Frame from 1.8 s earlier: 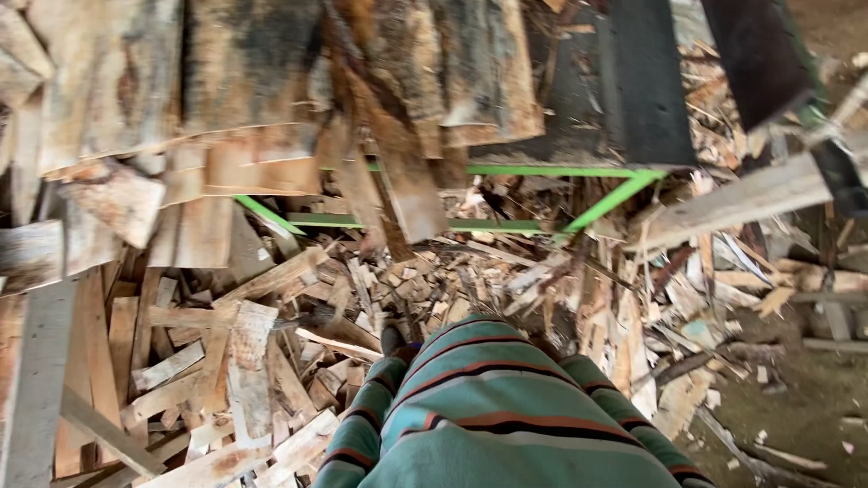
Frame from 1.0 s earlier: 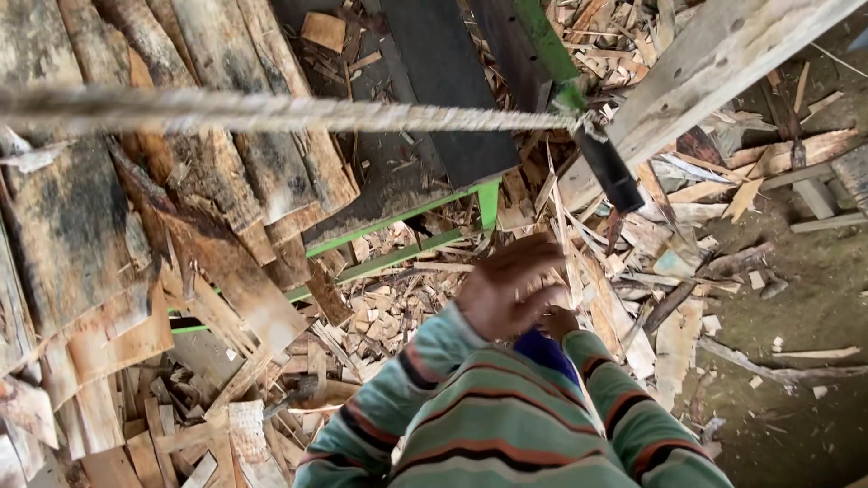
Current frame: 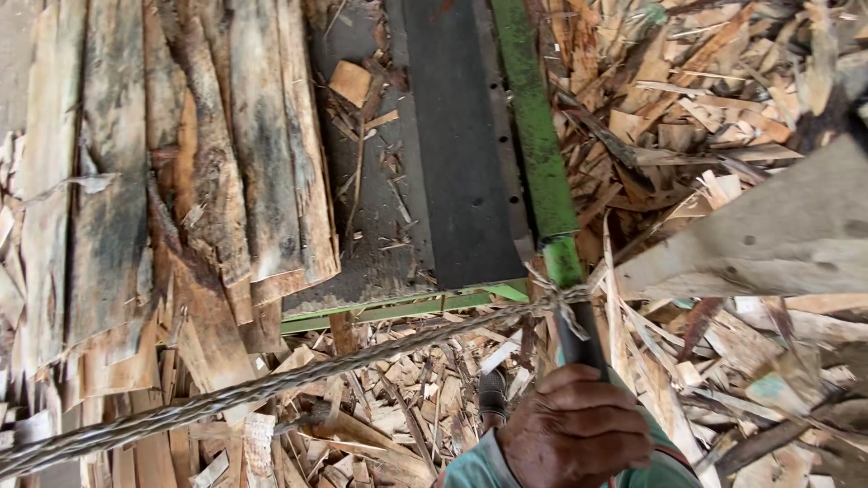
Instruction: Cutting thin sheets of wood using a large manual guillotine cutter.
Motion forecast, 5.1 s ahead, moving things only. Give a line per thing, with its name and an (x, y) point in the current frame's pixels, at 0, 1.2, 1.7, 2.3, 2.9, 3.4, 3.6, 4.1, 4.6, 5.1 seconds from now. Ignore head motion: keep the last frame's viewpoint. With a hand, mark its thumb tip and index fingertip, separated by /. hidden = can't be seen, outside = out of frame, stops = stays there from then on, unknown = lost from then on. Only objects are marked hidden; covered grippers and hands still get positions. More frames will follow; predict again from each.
green guillotine blade arm with black handle: (532, 136) (506, 153) (526, 172) (497, 148) (483, 122) (495, 132) (493, 129) (512, 138) (491, 116) (491, 116)
jagged brown veneer offcut: hidden (580, 273) (601, 340) (627, 422) (680, 465) (663, 400) (662, 378) (682, 408) hidden hidden
left hand: (626, 465)/(641, 447) (588, 402)/(588, 387) (575, 404)/(582, 387) (549, 418)/(554, 408) (534, 419)/(535, 408) (550, 430)/(555, 423) (560, 437)/(563, 429) (576, 436)/(580, 431) (461, 418)/(462, 399) (307, 330)/(320, 320)
right hand: (545, 301)/(549, 295) (601, 373)/(605, 365) (631, 434)/(628, 421) (662, 483)/(666, 465) outside (670, 445)/(669, 437) (678, 437)/(677, 424) (702, 434)/(704, 423) (691, 440)/(680, 429) (538, 384)/(540, 380)

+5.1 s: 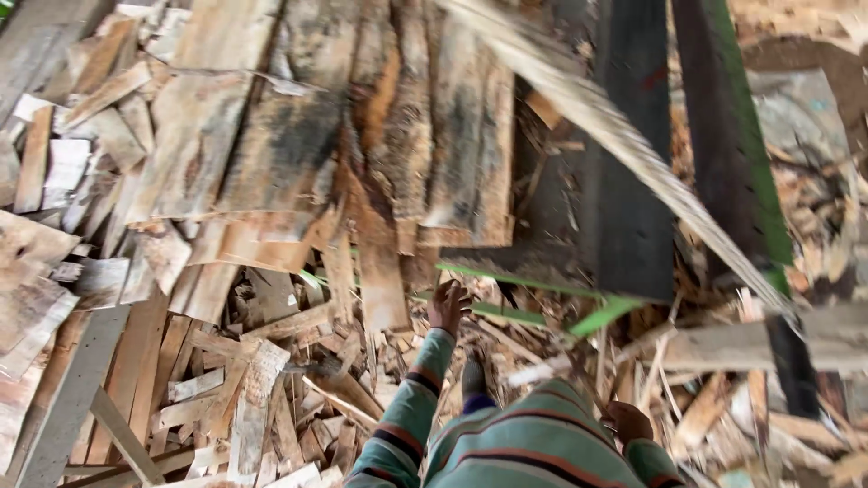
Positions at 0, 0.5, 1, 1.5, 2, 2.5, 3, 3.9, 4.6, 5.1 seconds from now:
green guillotine blade arm with black handle: (732, 149) (732, 149) (732, 149) (732, 149) (742, 163) (732, 167) (701, 176) (746, 95) (708, 88) (662, 80)
tapered veneer strip with dark bark edge: (373, 251) (373, 251) (449, 235) (530, 294) (593, 250) (609, 217) (606, 217) (564, 302) (133, 75) (133, 75)
left hand: (456, 281)/(456, 278) (396, 263)/(368, 246) (454, 300)/(451, 289) (481, 325)/(484, 312) (548, 230)/(544, 232) (576, 195)/(573, 191) (578, 194)/(575, 189) (537, 325)/(534, 307) (442, 213)/(410, 187) (413, 206)/(408, 200)
right hand: (607, 403)/(605, 401) (553, 333)/(550, 338) (513, 299)/(503, 296) (704, 368)/(697, 344) (754, 318)/(768, 310) (758, 333)/(777, 320) (699, 351)/(720, 336) (765, 302)/(787, 319) unknown

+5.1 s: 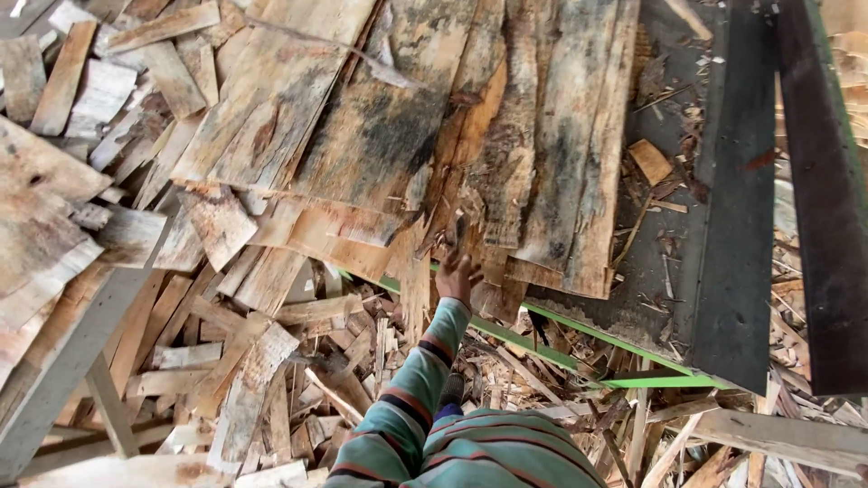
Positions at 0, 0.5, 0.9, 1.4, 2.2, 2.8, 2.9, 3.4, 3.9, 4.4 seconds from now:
green guillotine blade arm with black handle: (827, 203) (827, 203) (827, 203) (827, 203) (827, 203) (827, 203) (827, 203) (827, 203) outside outside
long narrow speckled veneer strip: (515, 122) (515, 122) (506, 132) (595, 230) (617, 275) (626, 308) (649, 317) (614, 290) (582, 382) (608, 294)
left hand: (466, 259)/(457, 248) (522, 259)/(509, 227) (509, 250)/(500, 245) (565, 359)/(559, 350) (596, 450)/(589, 422) (576, 363)/(578, 358) (589, 372)/(590, 367) (539, 348)/(549, 336) (471, 403)/(478, 372) (489, 259)/(499, 243)

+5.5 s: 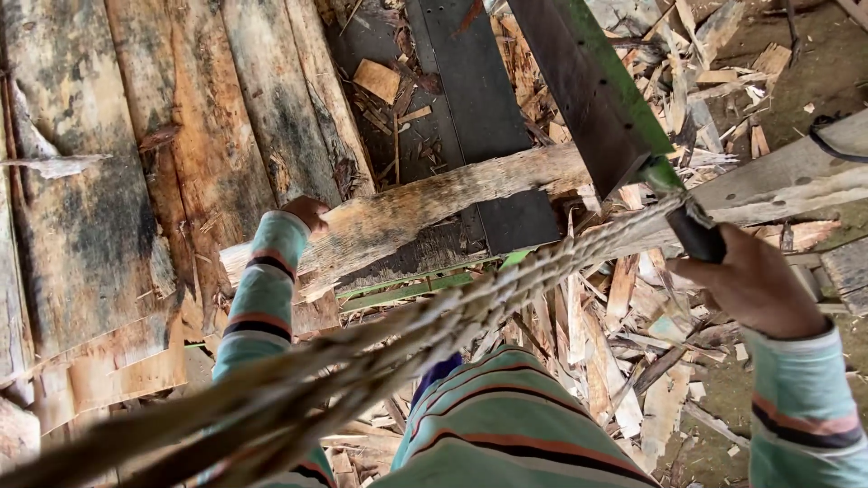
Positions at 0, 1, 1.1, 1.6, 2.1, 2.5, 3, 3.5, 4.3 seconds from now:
green guillotine blade arm with black handle: (597, 95) (545, 84) (542, 85) (545, 89) (544, 89) (550, 92) (558, 92) (555, 98) (534, 118)
long narrow speckled veneer strip: (427, 201) (488, 148) (497, 150) (501, 132) (463, 152) (463, 132) (494, 135) (501, 122) (499, 119)
left hand: (327, 227)/(328, 208) (494, 197)/(483, 192) (500, 193)/(483, 191) (507, 174)/(490, 180) (472, 198)/(445, 184) (481, 205)/(459, 187) (490, 181)/(471, 165) (503, 178)/(479, 149) (504, 165)/(482, 139)
right hand: (666, 272)/(696, 261) (610, 277)/(627, 248) (601, 278)/(620, 249) (606, 277)/(621, 251) (602, 281)/(617, 267) (606, 287)/(623, 271) (609, 278)/(626, 262) (611, 275)/(627, 258) (583, 290)/(594, 267)

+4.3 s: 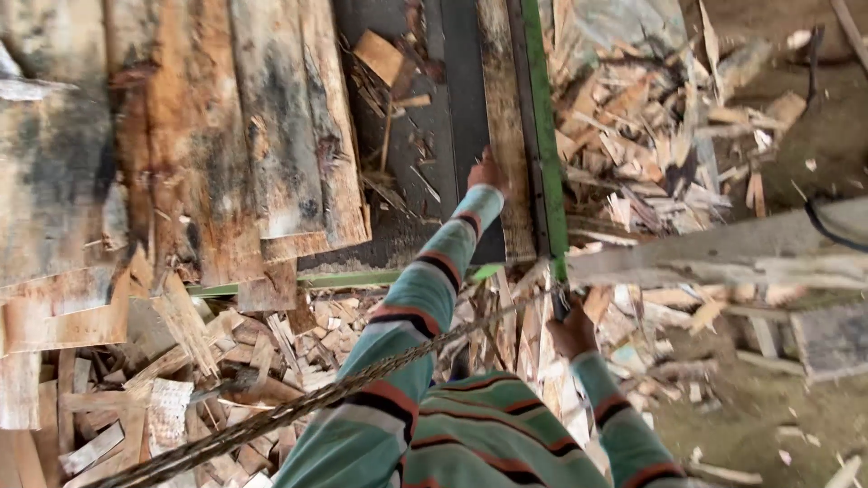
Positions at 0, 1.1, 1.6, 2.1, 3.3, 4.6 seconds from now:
long narrow speckled veneer strip: (506, 129) (325, 187) outside stops
left hand: (503, 176)/(486, 145) (304, 308)/(316, 286) (198, 257)/(162, 240) (252, 284)/(247, 273) (187, 288)/(197, 275) (146, 308)/(116, 298)

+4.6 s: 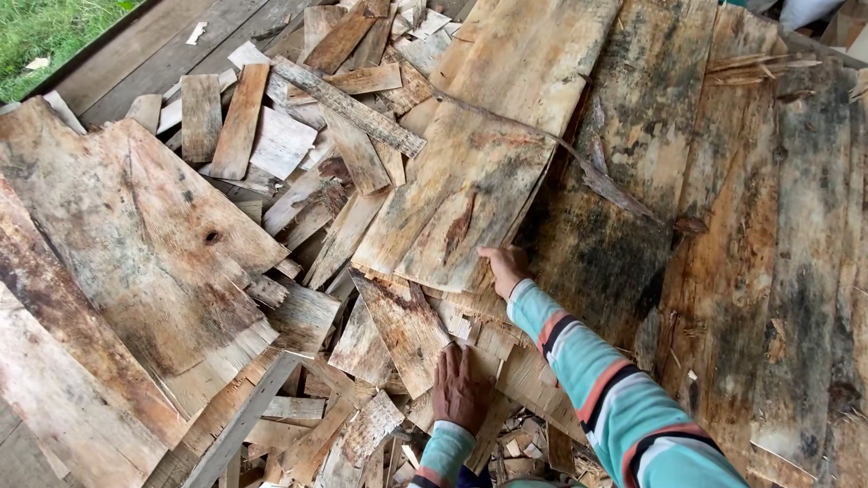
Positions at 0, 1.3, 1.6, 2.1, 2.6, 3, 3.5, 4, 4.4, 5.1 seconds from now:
wide folded veneer sheet with dark knot: (495, 136) (506, 132) (511, 119) (582, 184) (620, 233) (628, 240) (645, 251) (481, 188) (449, 175) (431, 158)
left hand: (490, 377)/(461, 344) (375, 249)/(369, 243) (376, 223)/(376, 235) (458, 339)/(459, 325) (516, 423)/(506, 376) (477, 400)/(504, 356) (428, 367)/(432, 349) (365, 368)/(331, 358) (405, 370)/(378, 328) (335, 312)/(341, 309)
right hand: (479, 248)/(483, 249) (525, 261)/(548, 263) (532, 249)/(546, 251) (687, 368)/(696, 373) (739, 466)/(753, 463) (707, 450)/(775, 453) (658, 356)/(674, 372) (443, 286)/(465, 292) (392, 282)/(400, 264) (568, 208)/(568, 210)

